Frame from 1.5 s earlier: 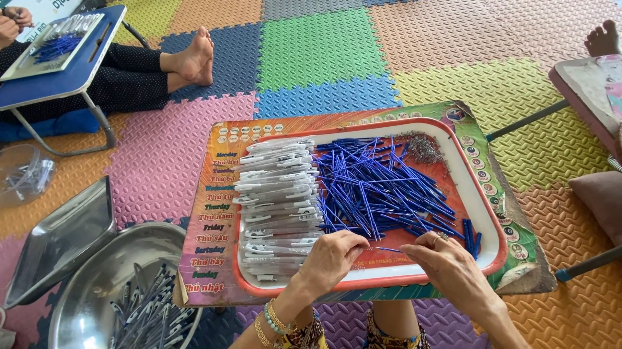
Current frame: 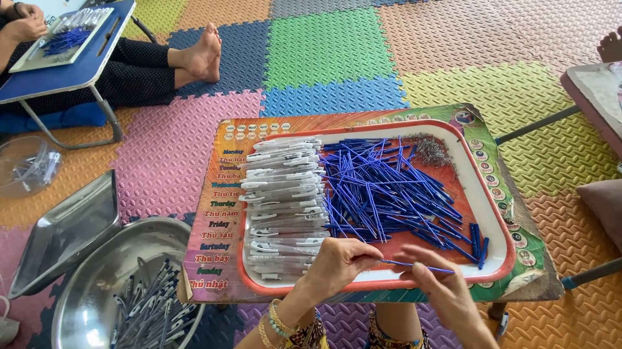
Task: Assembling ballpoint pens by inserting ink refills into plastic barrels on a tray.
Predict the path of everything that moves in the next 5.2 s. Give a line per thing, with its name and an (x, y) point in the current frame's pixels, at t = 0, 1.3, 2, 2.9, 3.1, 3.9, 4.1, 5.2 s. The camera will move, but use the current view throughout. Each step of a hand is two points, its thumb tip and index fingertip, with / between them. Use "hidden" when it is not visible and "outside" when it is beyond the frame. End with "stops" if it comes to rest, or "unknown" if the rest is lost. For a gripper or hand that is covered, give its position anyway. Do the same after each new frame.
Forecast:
blue ink refill: (418, 267) (403, 231) (404, 216) hidden hidden hidden hidden hidden
white pen barrel: hidden (331, 228) (367, 233) (365, 240) (364, 240) (365, 242) (370, 247) (364, 253)
dark blue pen plunger: hidden hidden hidden hidden (422, 223) (441, 223) (424, 233) (405, 241)
left hand: (378, 265)/(383, 256) (333, 231)/(337, 220) (372, 239)/(377, 221) (376, 251)/(378, 235) (377, 250)/(379, 233) (381, 252)/(385, 233) (388, 257)/(392, 237) (382, 262)/(383, 244)
right hand: (416, 267)/(403, 246) (384, 233)/(373, 223) (400, 243)/(396, 194) (440, 218)/(443, 209) (436, 232)/(435, 222) (446, 224)/(431, 222) (429, 237)/(429, 218) (401, 249)/(399, 237)

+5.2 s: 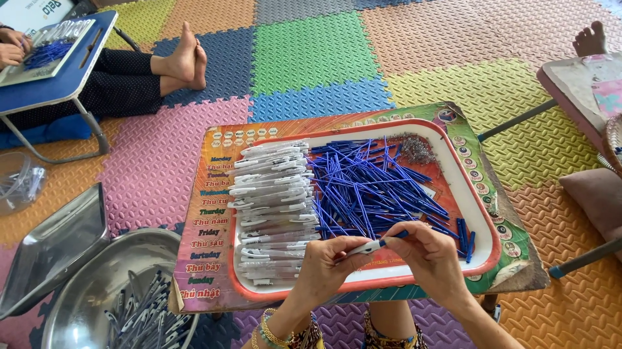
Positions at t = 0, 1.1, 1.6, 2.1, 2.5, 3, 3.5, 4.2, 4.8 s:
white pen barrel: (354, 252) (115, 299) hidden hidden hidden hidden hidden hidden hidden
dark blue pen plunger: (393, 238) (118, 279) hidden hidden hidden hidden hidden hidden hidden
blue ink refill: hidden hidden hidden hidden (442, 181) (435, 169) (404, 222) (419, 228) (409, 230)
left hand: (371, 260)/(371, 243) (129, 301)/(127, 285) (206, 267)/(190, 248) (288, 236)/(292, 220) (296, 236)/(298, 214) (314, 245)/(316, 227) (362, 231)/(365, 223) (348, 230)/(348, 221) (288, 230)/(290, 210)
right hand: (389, 247)/(387, 234) (451, 189)/(449, 178) (422, 197)/(423, 188) (435, 202)/(435, 201) (448, 194)/(451, 191) (443, 184)/(448, 181) (386, 231)/(385, 224) (392, 237)/(401, 226) (383, 238)/(388, 232)

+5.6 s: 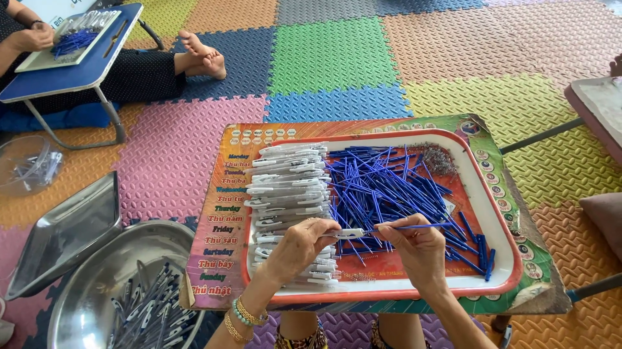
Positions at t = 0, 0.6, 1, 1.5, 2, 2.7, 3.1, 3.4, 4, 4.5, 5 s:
white pen barrel: (332, 235) (333, 223) (330, 223) (321, 223) (330, 227) (352, 240) (354, 241) (352, 239) (352, 240) (356, 236) (112, 276)
dark blue pen plunger: hidden hidden hidden hidden hidden (399, 215) (395, 216) (391, 218) (385, 222) (224, 241) (112, 255)
left hand: (337, 241)/(338, 227) (332, 234)/(339, 216) (328, 232)/(338, 217) (319, 234)/(329, 217) (327, 237)/(337, 223) (359, 250)/(364, 231) (360, 251)/(366, 230) (358, 250)/(362, 229) (358, 250)/(363, 230) (360, 249)/(365, 226) (117, 279)/(116, 272)
right hand: (384, 234)/(390, 227) (376, 249)/(375, 231) (359, 257)/(365, 248) (388, 242)/(381, 235) (372, 248)/(369, 245) (400, 220)/(404, 205) (391, 225)/(395, 206) (391, 222)/(388, 208) (380, 230)/(375, 221) (378, 242)/(375, 221) (470, 244)/(465, 231)

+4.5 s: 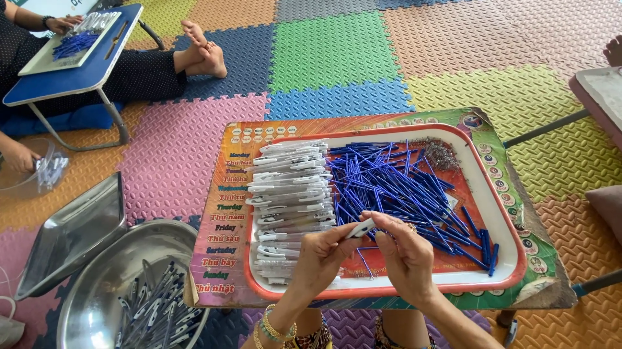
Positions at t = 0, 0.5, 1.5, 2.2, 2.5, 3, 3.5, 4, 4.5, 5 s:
white pen barrel: (354, 233) (114, 277) hidden hidden hidden hidden hidden hidden hidden hidden
dark blue pen plunger: (223, 241) (114, 257) hidden hidden hidden hidden hidden hidden hidden hidden
blue ink refill: hidden hidden (420, 239) (432, 242) (423, 244) (435, 241) (433, 241) (430, 247) (432, 243) (417, 251)
left hand: (358, 246)/(363, 223) (120, 281)/(119, 274) (380, 263)/(378, 259) (386, 265)/(387, 260) (389, 265)/(393, 258) (385, 261)/(387, 254) (386, 261)/(388, 254) (329, 235)/(332, 222) (310, 227)/(310, 218) (318, 206)/(315, 198)
right hand: (376, 238)/(372, 218) (469, 239)/(465, 225) (409, 253)/(414, 246) (416, 256)/(420, 244) (405, 259)/(407, 248) (416, 254)/(420, 246) (415, 256)/(420, 244) (410, 258)/(414, 251) (407, 254)/(413, 244) (387, 253)/(399, 243)

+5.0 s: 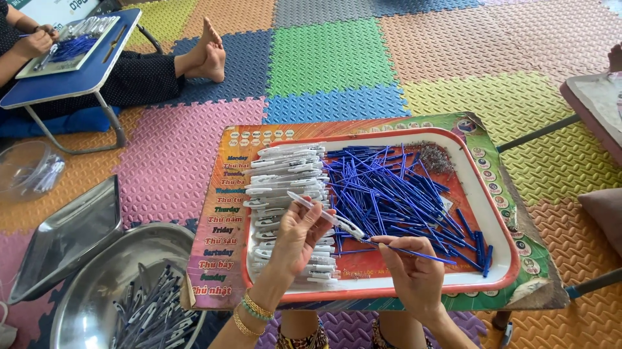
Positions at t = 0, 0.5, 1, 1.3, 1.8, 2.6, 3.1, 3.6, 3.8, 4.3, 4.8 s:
blue ink refill: (413, 253) (418, 254) (415, 240) hidden hidden hidden hidden hidden hidden hidden hidden
white pen barrel: (327, 216) (335, 225) (366, 240) (359, 235) (368, 241) (366, 250) (364, 249) (363, 243) (343, 245) hidden hidden
dark blue pen plunger: hidden hidden hidden hidden (427, 213) (401, 228) (399, 230) hidden hidden hidden hidden
left hand: (316, 208)/(313, 200) (321, 219)/(319, 214) (376, 251)/(374, 233) (368, 250)/(368, 227) (373, 249)/(381, 228) (376, 263)/(388, 237) (374, 264)/(384, 240) (372, 258)/(380, 242) (345, 260)/(360, 248) (129, 282)/(126, 265) (274, 253)/(269, 231)
right hand: (384, 255)/(396, 245) (388, 254)/(401, 246) (386, 248)/(396, 241) (444, 211)/(445, 200) (426, 219)/(422, 207) (408, 231)/(402, 215) (396, 237)/(393, 226) (382, 248)/(382, 227) (384, 250)/(385, 214) (453, 196)/(453, 186) (441, 198)/(441, 190)

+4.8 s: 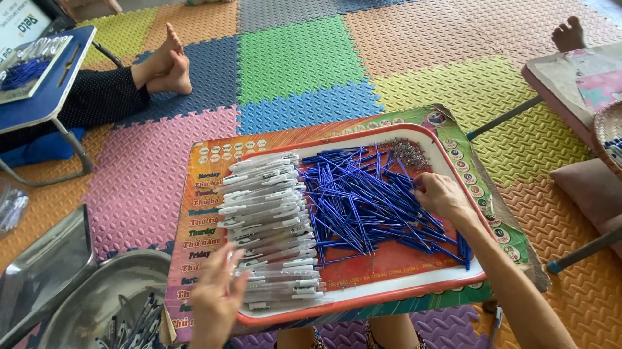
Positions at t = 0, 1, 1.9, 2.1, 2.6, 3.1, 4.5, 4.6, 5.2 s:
blue ink refill: (408, 176) (438, 180) (417, 237) (412, 241) (415, 246) (402, 245) (426, 226) (421, 226) hidden
white pen barrel: hidden hidden hidden hidden hidden hidden (339, 244) (335, 250) (318, 259)
left hand: (250, 274)/(242, 252) (341, 288)/(341, 268) (345, 255)/(346, 247) (345, 257)/(345, 249) (299, 249)/(297, 235) (293, 248)/(290, 245) (295, 251)/(281, 215) (320, 271)/(314, 228) (326, 263)/(330, 248)
right hand: (416, 193)/(416, 184) (447, 199)/(455, 203) (387, 249)/(389, 242) (380, 254)/(383, 246) (387, 257)/(388, 247) (376, 256)/(374, 246) (380, 241)/(387, 232) (373, 244)/(379, 235) (381, 232)/(383, 224)

